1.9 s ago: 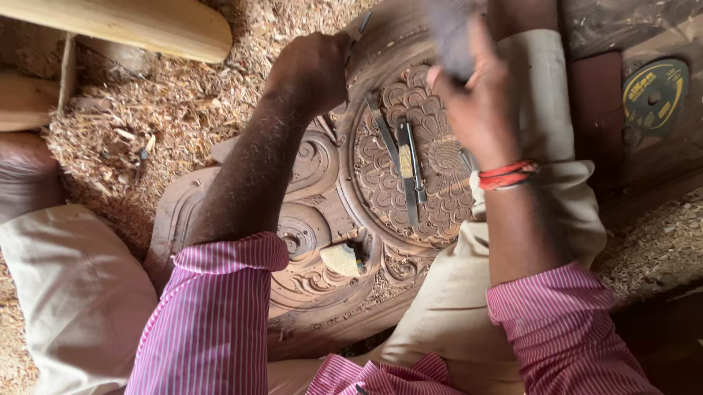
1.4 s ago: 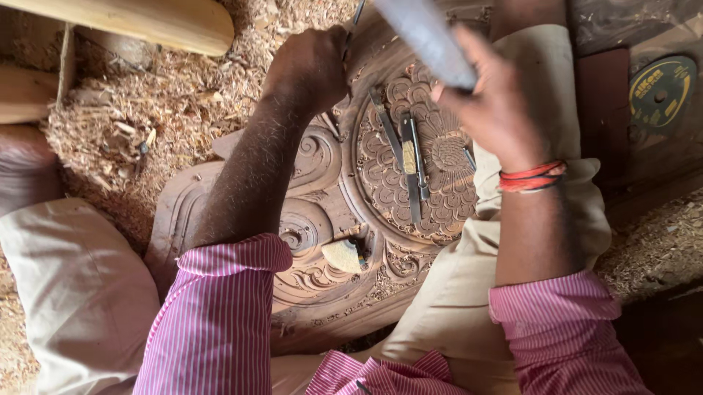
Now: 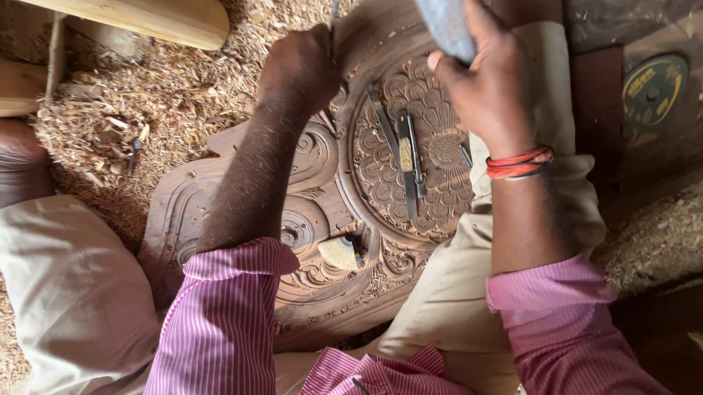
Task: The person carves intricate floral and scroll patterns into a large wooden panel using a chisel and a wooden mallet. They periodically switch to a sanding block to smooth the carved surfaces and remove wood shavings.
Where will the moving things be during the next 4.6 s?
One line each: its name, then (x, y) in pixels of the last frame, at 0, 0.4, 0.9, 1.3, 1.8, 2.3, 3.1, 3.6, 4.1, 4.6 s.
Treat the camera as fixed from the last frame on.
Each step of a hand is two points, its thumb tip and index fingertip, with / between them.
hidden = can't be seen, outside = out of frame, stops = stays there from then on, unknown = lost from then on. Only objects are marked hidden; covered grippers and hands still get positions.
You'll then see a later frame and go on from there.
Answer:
dark wooden mallet: (450, 31) (411, 28) (459, 30) (419, 30) (472, 48) (474, 70) (460, 98) (436, 90) (411, 82) (370, 140)
slim steel carving chisel: (334, 24) (331, 24) (325, 39) (321, 35) (319, 57) (309, 98) (341, 185) (358, 198) (311, 141) hidden
left hand: (330, 61)/(326, 55) (331, 62)/(322, 53) (331, 67)/(323, 63) (335, 67)/(319, 67) (313, 59)/(315, 53) (299, 95)/(290, 97) (347, 164)/(354, 156) (354, 184)/(364, 170) (308, 142)/(302, 125) (338, 157)/(351, 144)
right hand: (428, 65)/(444, 1) (427, 67)/outside (440, 64)/(455, 20) (428, 63)/(432, 4) (443, 67)/(447, 21) (458, 67)/(457, 44) (447, 152)/(452, 97) (426, 134)/(425, 98) (408, 134)/(412, 82) (415, 145)/(420, 118)

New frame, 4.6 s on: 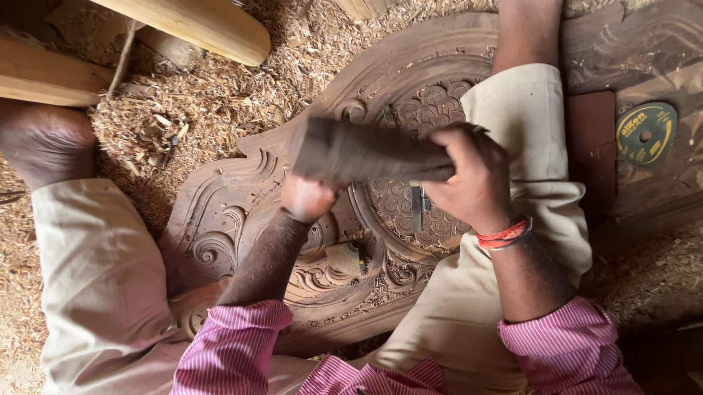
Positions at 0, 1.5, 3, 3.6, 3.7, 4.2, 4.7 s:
dark wooden mallet: (379, 154) (408, 184) (415, 203) (411, 210) (413, 198) (412, 212) (408, 195)
left hand: (346, 166)/(361, 155) (337, 158)/(360, 151) (353, 161)/(362, 144) (348, 163)/(352, 140) (347, 165)/(353, 145) (337, 165)/(356, 141) (335, 166)/(358, 151)
right hand: (422, 163)/(429, 139) (437, 161)/(437, 158) (447, 169)/(442, 168) (437, 171)/(443, 174) (442, 169)/(446, 174) (435, 180)/(444, 184) (446, 188)/(442, 172)

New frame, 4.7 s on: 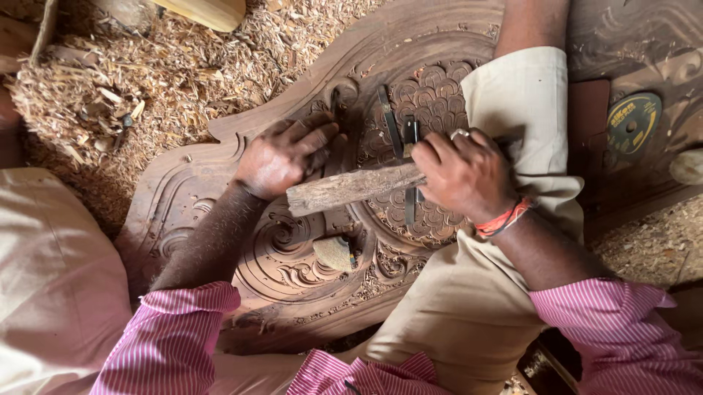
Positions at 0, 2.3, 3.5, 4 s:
dark wooden mallet: (390, 179) (288, 156) (287, 135) (291, 122)
left hand: (313, 150)/(337, 135) (321, 115)/(317, 109) (327, 113)/(322, 98) (328, 101)/(334, 94)
right hand: (426, 172)/(424, 155) (311, 122)/(293, 114) (323, 107)/(317, 95) (316, 103)/(312, 88)

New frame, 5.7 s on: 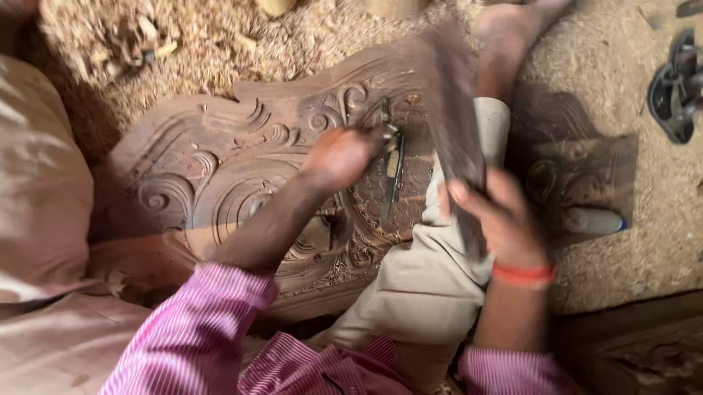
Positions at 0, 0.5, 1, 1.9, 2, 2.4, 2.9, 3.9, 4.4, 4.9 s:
dark wooden mallet: (456, 132) (479, 216) (472, 211) (548, 215) (570, 229) (506, 220) (452, 193) (490, 74) (468, 35) (441, 40)
slim steel carving chisel: (387, 134) (257, 209) (250, 212) (328, 186) (384, 147) (315, 84) (336, 68) (362, 46) (355, 45) (335, 62)
left hand: (378, 140)/(374, 142) (254, 206)/(255, 194) (253, 215)/(253, 199) (339, 204)/(341, 149) (400, 169)/(400, 127) (339, 81)/(335, 83) (358, 73)/(342, 64) (364, 62)/(359, 47) (357, 58)/(353, 39) (349, 69)/(339, 61)
right hand: (456, 184)/(444, 177) (469, 239)/(450, 210) (456, 237)/(444, 201) (523, 228)/(508, 192) (526, 251)/(519, 223) (480, 243)/(483, 214) (434, 217)/(450, 173) (461, 121)/(514, 51) (463, 67)/outside (448, 78)/(465, 5)

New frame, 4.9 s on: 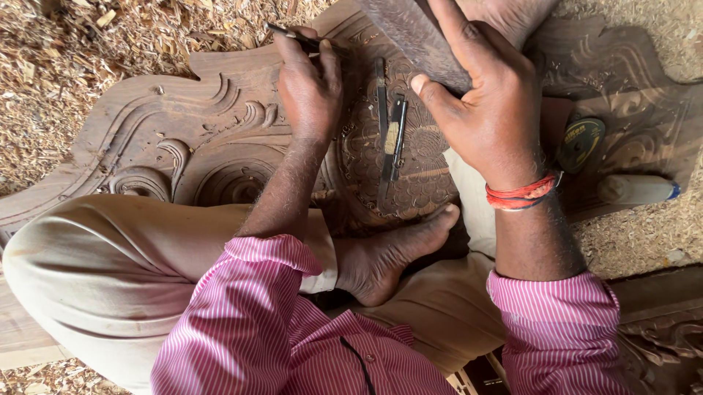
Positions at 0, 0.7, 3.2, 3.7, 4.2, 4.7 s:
dark wooden mallet: (415, 38) (460, 104) hidden hidden (277, 59) (289, 62)
slim steel carving chisel: (302, 39) hidden hidden hidden hidden (314, 86)
left hand: (320, 45)/(307, 38) (330, 27)/(332, 23) (329, 34)/(327, 41) (321, 39)/(300, 30) (325, 68)/(307, 70) (338, 79)/(323, 80)
right hand: (426, 80)/outside (429, 155)/(470, 100) unknown

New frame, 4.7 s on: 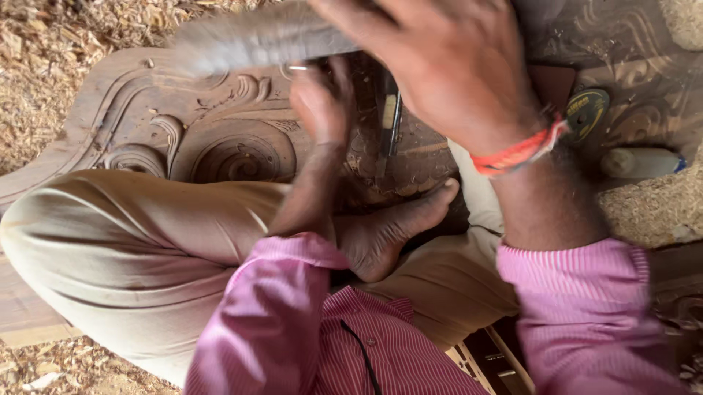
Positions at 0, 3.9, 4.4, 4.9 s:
dark wooden mallet: (291, 33) (496, 68) (465, 82) (437, 119)
right hand: (376, 48)/(344, 3) (460, 90)/(508, 41) (429, 125)/(471, 86) (417, 143)/(425, 121)

